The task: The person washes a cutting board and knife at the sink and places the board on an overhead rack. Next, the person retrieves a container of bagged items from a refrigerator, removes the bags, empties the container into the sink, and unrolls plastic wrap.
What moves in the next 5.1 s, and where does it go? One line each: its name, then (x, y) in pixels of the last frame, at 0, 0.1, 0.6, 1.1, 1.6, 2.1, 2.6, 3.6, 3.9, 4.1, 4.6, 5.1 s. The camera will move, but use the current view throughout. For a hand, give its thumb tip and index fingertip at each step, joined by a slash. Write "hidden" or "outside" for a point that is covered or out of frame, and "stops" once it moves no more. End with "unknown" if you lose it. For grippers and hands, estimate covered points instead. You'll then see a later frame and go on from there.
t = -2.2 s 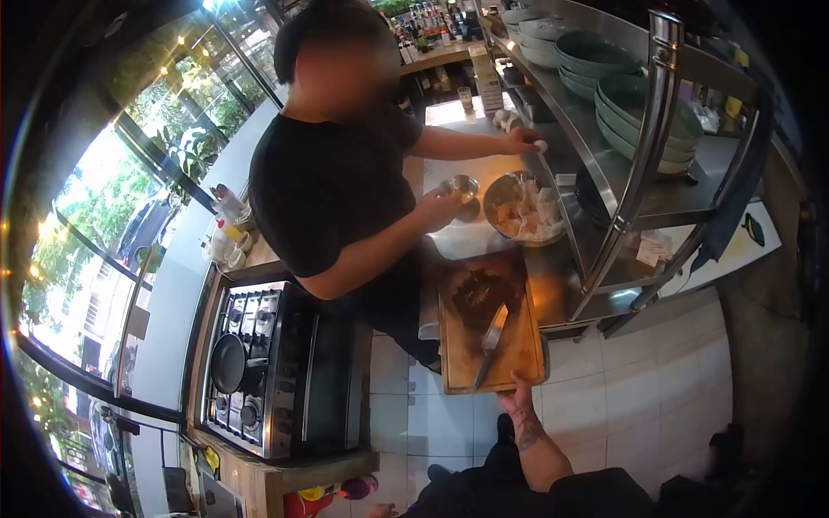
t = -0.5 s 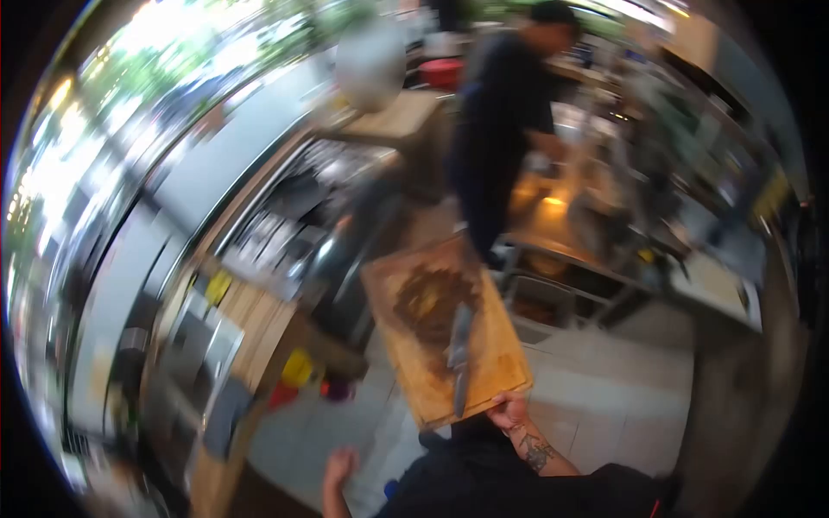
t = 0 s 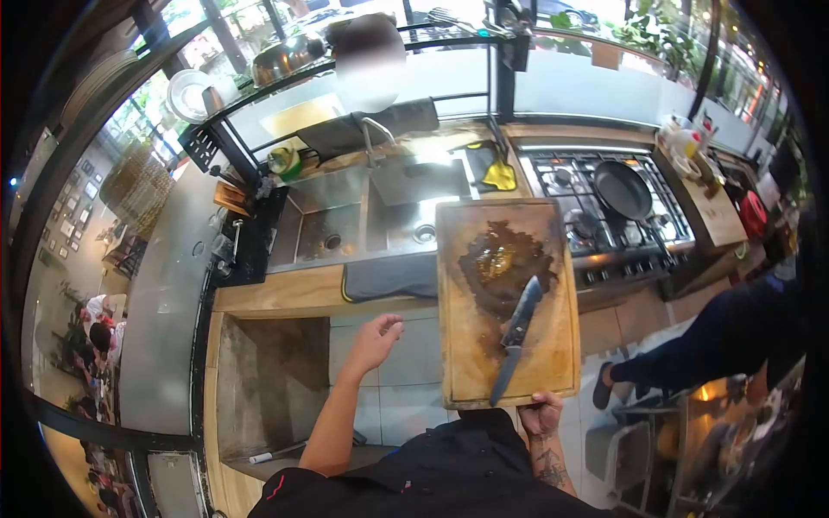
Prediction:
wooden cutting board: (506, 302) (483, 282) (438, 249) (424, 235) (413, 234) (415, 232) (414, 218) (418, 224) stops
chef's knife with grey handle: (517, 337) (492, 313) (442, 266) (425, 251) (414, 240) (401, 196) (401, 190) (400, 178) (395, 190) (391, 190) (398, 195) (402, 192)
curved steel faucet: (374, 132) (374, 132) (374, 132) (347, 139) (358, 138) (376, 132) stops
left hand: (396, 325)/(397, 319) (384, 300)/(385, 295) (373, 174)/(368, 163) (378, 159)/(377, 150) (360, 150)/(365, 142) (381, 158)/(383, 157) (405, 194)/(404, 192) (400, 177)/(404, 185) (399, 185)/(409, 188) (396, 179)/(402, 184) (396, 177)/(397, 184) (398, 175)/(401, 179)
right hand: (536, 397)/(537, 368) (522, 370)/(518, 342) (472, 313)/(470, 293) (442, 289)/(449, 272) (431, 272)/(435, 259) (432, 246)/(437, 240) (435, 240)/(439, 243) (397, 211)/(405, 226) (394, 191)/(397, 202) (396, 192)/(394, 206) stops

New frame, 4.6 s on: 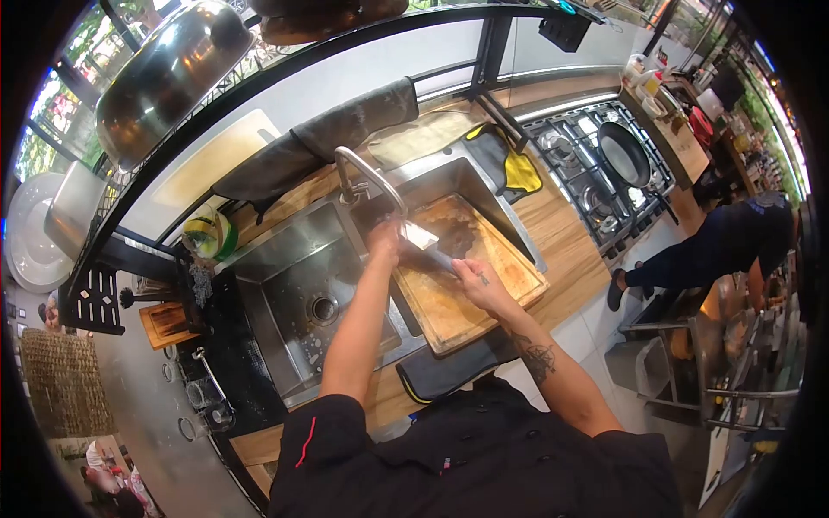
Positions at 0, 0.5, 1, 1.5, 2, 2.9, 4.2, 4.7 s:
chef's knife with grey handle: (427, 246) (432, 240) (408, 230) (454, 272) (459, 321) hidden hidden hidden
left hand: (399, 213)/(402, 221) (407, 212)/(409, 214) (416, 218)/(420, 230) (396, 243)/(390, 235) (444, 321)/(434, 304) unknown
right hand: (457, 260)/(451, 274) (449, 261)/(444, 269) (429, 255)/(425, 255) (483, 288)/(482, 288) (487, 367)/(479, 326) (408, 382)/(404, 371) (510, 331)/(513, 324) (505, 305)/(504, 308)

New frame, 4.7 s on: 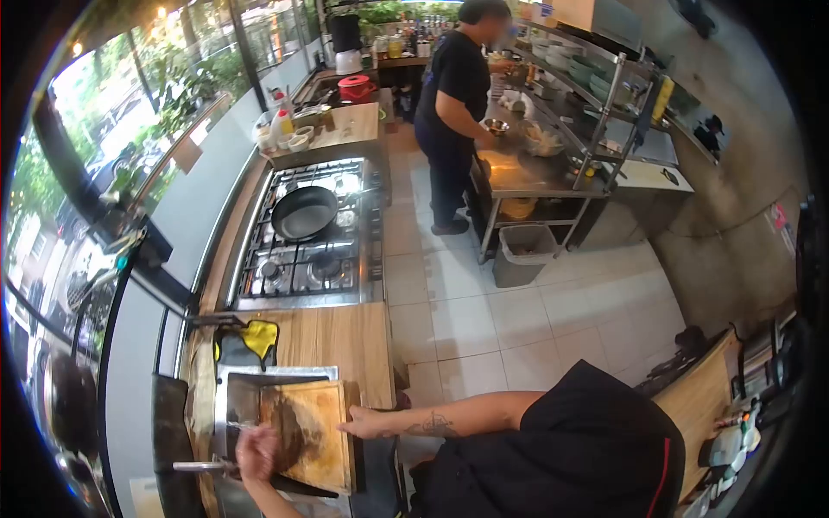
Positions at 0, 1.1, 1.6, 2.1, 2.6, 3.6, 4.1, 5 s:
wooden cutting board: (303, 434) (320, 431) (315, 432) (295, 438) (286, 433) (255, 452) (239, 456) (251, 441)
left hand: (245, 431)/(254, 431) (264, 409)/(265, 408) (275, 406)/(261, 400) (240, 443)/(249, 432) (266, 433)/(269, 431) (232, 430)/(244, 418) (241, 440)/(252, 435) (254, 420)/(254, 409)
right hand: (337, 427)/(348, 423) (342, 426)/(345, 425) (333, 427)/(335, 424) (317, 440)/(319, 427) (280, 456)/(272, 436) (224, 485)/(220, 441) (217, 473)/(210, 434) (216, 441)/(213, 415)

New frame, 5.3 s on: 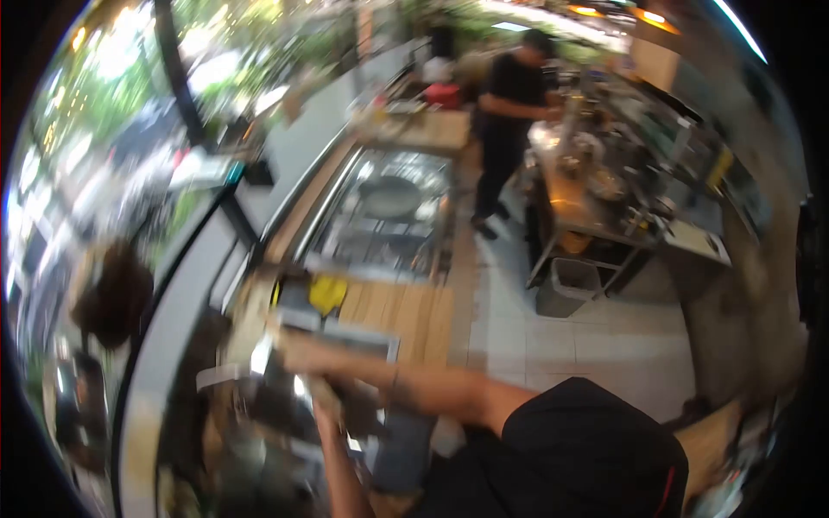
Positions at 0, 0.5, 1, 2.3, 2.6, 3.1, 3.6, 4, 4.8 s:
wooden cutting board: (311, 376) (368, 362) (417, 306) (149, 472) (130, 444) (125, 441) (120, 441) (135, 452) (142, 466)
left hand: (334, 379)/(332, 364) (306, 389)/(318, 400) (328, 350)/(340, 354) unknown
right hand: (291, 360)/(285, 348) (408, 298)/(396, 303) (482, 256)/(459, 242) (150, 411)/(141, 405) (146, 387)/(145, 384) (154, 383)/(149, 378) (145, 385)/(135, 379) (137, 384)/(124, 369) (148, 421)/(149, 409)

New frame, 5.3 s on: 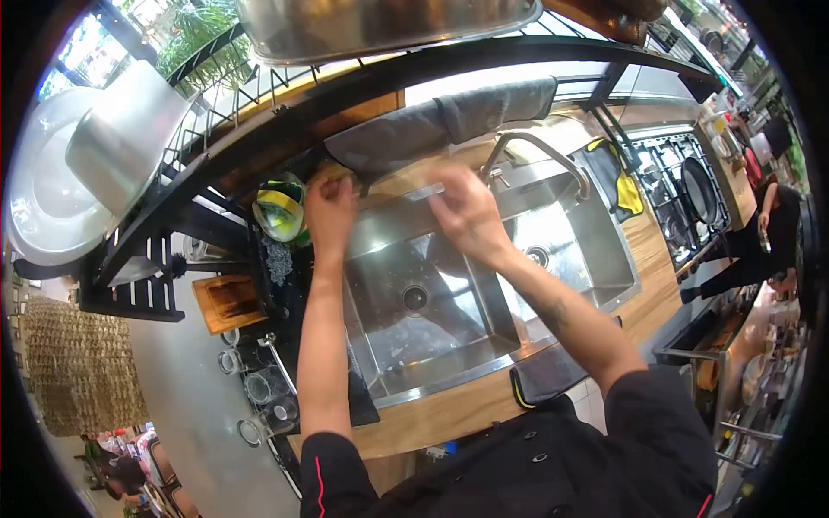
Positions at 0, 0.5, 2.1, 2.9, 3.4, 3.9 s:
curved steel faucet: (531, 145) (531, 145) (531, 145) (506, 138) hidden hidden
left hand: (346, 182)/(336, 179) (303, 140)/(287, 148) (530, 190)/(516, 174) (506, 169)/(508, 164) (586, 275)/(576, 247) (690, 371)/(692, 356)
right hand: (436, 192)/(435, 172) (544, 308)/(540, 302) (596, 201)/(585, 217) (636, 314)/(637, 312) (681, 384)/(686, 380) (608, 482)/(604, 482)

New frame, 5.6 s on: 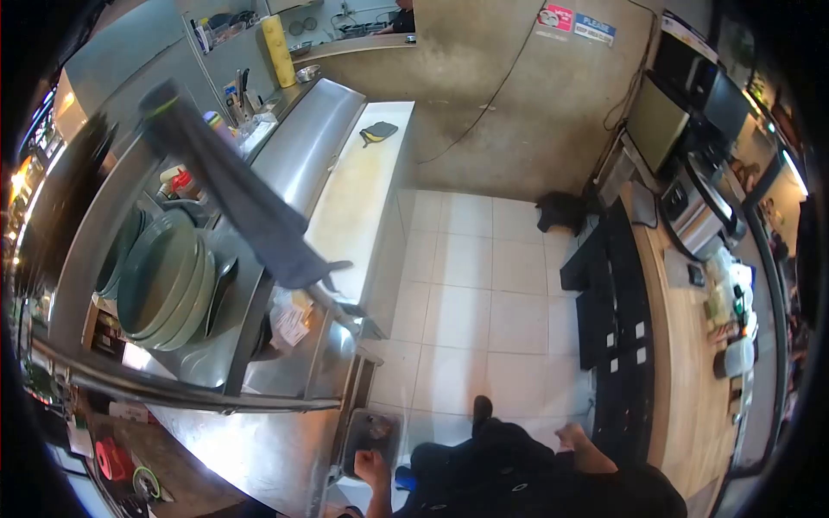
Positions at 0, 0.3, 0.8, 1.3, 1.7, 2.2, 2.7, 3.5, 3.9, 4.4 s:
grey and yellow cloth: (378, 132) (378, 132) (378, 132) (378, 132) (332, 182) (321, 231) stops
steel refrigerator door: (407, 194) (407, 194) (407, 194) (408, 182) (410, 172) (412, 158) (393, 186) (415, 175) (423, 168) (432, 159)
left hand: (371, 450)/(371, 459) (418, 339)/(412, 333) (370, 165)/(363, 171) (373, 131)/(368, 140) (334, 160)/(329, 169) (369, 187)/(369, 193) (411, 214)/(411, 224) (417, 234)/(413, 242) (387, 237)/(386, 245) (408, 237)/(407, 245)
right hand: (561, 441)/(560, 437) (550, 319)/(553, 322) (533, 255)/(539, 260) (483, 176)/(488, 179) (437, 144)/(441, 151) (396, 144)/(390, 164) (399, 174)/(396, 191) (434, 170)/(443, 184) (445, 159)/(453, 170) (464, 144)/(472, 152)

